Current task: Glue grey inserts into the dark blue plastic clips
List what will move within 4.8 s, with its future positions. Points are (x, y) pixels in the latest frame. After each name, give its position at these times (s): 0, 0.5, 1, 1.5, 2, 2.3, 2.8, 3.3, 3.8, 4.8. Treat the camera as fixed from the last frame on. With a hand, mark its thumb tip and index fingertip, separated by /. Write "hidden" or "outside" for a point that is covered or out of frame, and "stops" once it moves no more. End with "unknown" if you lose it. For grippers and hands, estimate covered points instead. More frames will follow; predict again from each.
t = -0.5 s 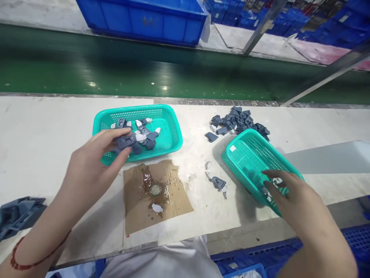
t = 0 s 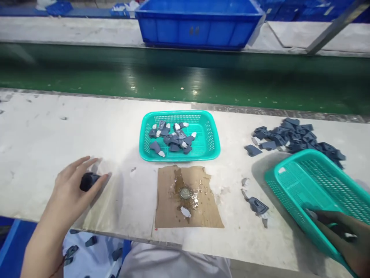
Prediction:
dark blue plastic clip: hidden (95, 184) (109, 184) (114, 185) (161, 195) (163, 198) (161, 196) (167, 202) (167, 204) (170, 203)
small grey insert: hidden hidden (224, 166) (203, 182) (189, 192) (185, 190) (190, 191) (179, 200) stops
left hand: (106, 172)/(101, 161) (107, 182)/(107, 174) (112, 185)/(112, 179) (119, 184)/(108, 186) (164, 197)/(165, 192) (165, 200)/(168, 193) (164, 198)/(170, 186) (167, 205)/(175, 198) (167, 208)/(175, 200) (169, 206)/(177, 201)

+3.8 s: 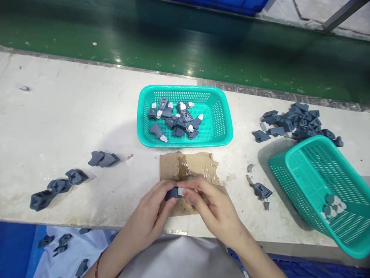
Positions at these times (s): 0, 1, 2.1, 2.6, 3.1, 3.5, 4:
dark blue plastic clip: (172, 194) (177, 193) (197, 194) (166, 126) hidden hidden hidden
small grey insert: (181, 192) (183, 192) (211, 194) (177, 131) hidden hidden hidden
dark blue plastic clip: (95, 158) (95, 158) (95, 158) (95, 158) (95, 158) (96, 163) (89, 168)
small grey insert: hidden hidden hidden hidden (321, 192) (221, 175) (208, 177)
left hand: (172, 199)/(181, 190) (175, 197)/(183, 191) (203, 192)/(204, 193) (158, 139)/(151, 118) (105, 170)/(102, 152) (104, 165)/(102, 157) (93, 168)/(97, 157)
right hand: (186, 190)/(177, 190) (185, 189)/(188, 203) (232, 186)/(219, 203) (307, 208)/(314, 212) (314, 178)/(297, 177) (226, 167)/(211, 170) (207, 176)/(206, 177)

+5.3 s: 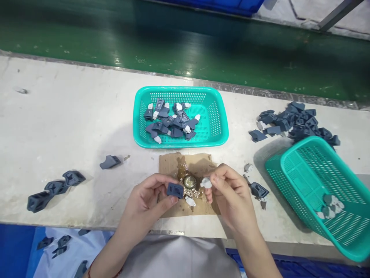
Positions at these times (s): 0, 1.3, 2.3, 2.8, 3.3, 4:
dark blue plastic clip: (175, 190) (178, 191) (207, 205) (161, 124) hidden hidden
small grey insert: (206, 183) (191, 190) (220, 204) hidden hidden hidden
dark blue plastic clip: (110, 162) (110, 162) (110, 162) (110, 162) (110, 162) (153, 178)
left hand: (179, 192)/(177, 184) (184, 192)/(178, 184) (215, 208)/(209, 198) (165, 135)/(158, 105) (112, 171)/(110, 158) (162, 183)/(153, 175)
right hand: (209, 174)/(209, 184) (193, 185)/(196, 199) (229, 198)/(215, 207) (307, 207)/(308, 207) unknown

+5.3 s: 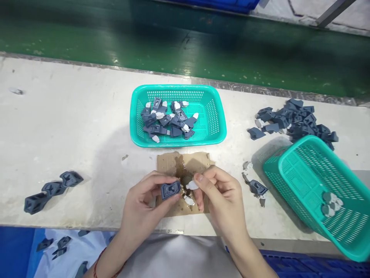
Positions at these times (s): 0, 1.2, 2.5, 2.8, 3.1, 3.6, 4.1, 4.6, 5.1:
dark blue plastic clip: (171, 189) (182, 198) hidden hidden hidden hidden hidden hidden hidden
small grey insert: (193, 185) (194, 193) hidden hidden hidden hidden hidden hidden hidden
dark blue plastic clip: (71, 178) (71, 178) (71, 178) (66, 181) (84, 171) (88, 164) (107, 173) (157, 189) (163, 192)
small grey insert: hidden hidden hidden hidden (224, 174) (212, 174) (195, 177) (186, 177) (189, 177)
left hand: (179, 193)/(177, 182) (193, 199)/(183, 212) (77, 165)/(69, 147) (76, 183)/(71, 170) (89, 171)/(81, 165) (98, 166)/(85, 156) (119, 178)/(100, 160) (161, 190)/(157, 177) (167, 193)/(170, 181)
right hand: (195, 173)/(202, 192) (199, 185)/(199, 205) unknown

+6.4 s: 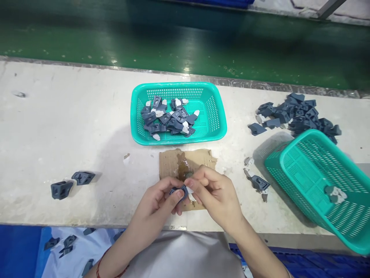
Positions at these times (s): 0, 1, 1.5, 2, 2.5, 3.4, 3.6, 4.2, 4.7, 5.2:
dark blue plastic clip: (179, 193) (205, 202) hidden hidden hidden hidden hidden hidden hidden hidden
dark blue plastic clip: (83, 178) (83, 178) (83, 178) (83, 178) (108, 168) (165, 178) (167, 180) (169, 183) (172, 187) (174, 188)
small grey insert: hidden hidden hidden hidden (207, 165) (201, 172) (204, 173) (200, 177) (203, 177) (199, 177)
left hand: (185, 189)/(187, 197) (212, 208)/(210, 214) (165, 132)/(156, 110) (85, 178)/(74, 161) (116, 170)/(112, 163) (167, 186)/(163, 177) (173, 190)/(165, 182) (176, 191)/(172, 177) (175, 189)/(171, 184) (176, 191)/(178, 183)
right hand: (186, 180)/(194, 194) (219, 185)/(211, 203) (321, 187)/(314, 180) unknown

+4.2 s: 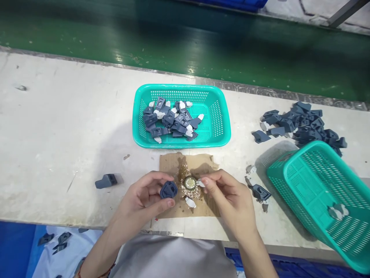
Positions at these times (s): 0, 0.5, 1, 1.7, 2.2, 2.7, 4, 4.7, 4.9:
dark blue plastic clip: (169, 190) (172, 195) (174, 196) (173, 195) (182, 197) (181, 198) (186, 206) (171, 125) hidden
small grey insert: (201, 183) (204, 185) (199, 184) (202, 183) (210, 194) (197, 202) (199, 203) hidden hidden
left hand: (175, 197)/(172, 182) (174, 195)/(170, 189) (176, 198)/(178, 189) (176, 198)/(177, 186) (182, 197)/(184, 190) (184, 196)/(185, 192) (195, 208)/(186, 220) (169, 145)/(164, 113) (122, 164)/(118, 139)
right hand: (203, 178)/(201, 185) (203, 183)/(197, 179) (201, 187)/(196, 183) (204, 187)/(201, 183) (207, 197)/(214, 191) (202, 202)/(197, 204) (202, 201)/(203, 216) (329, 204)/(324, 201) unknown

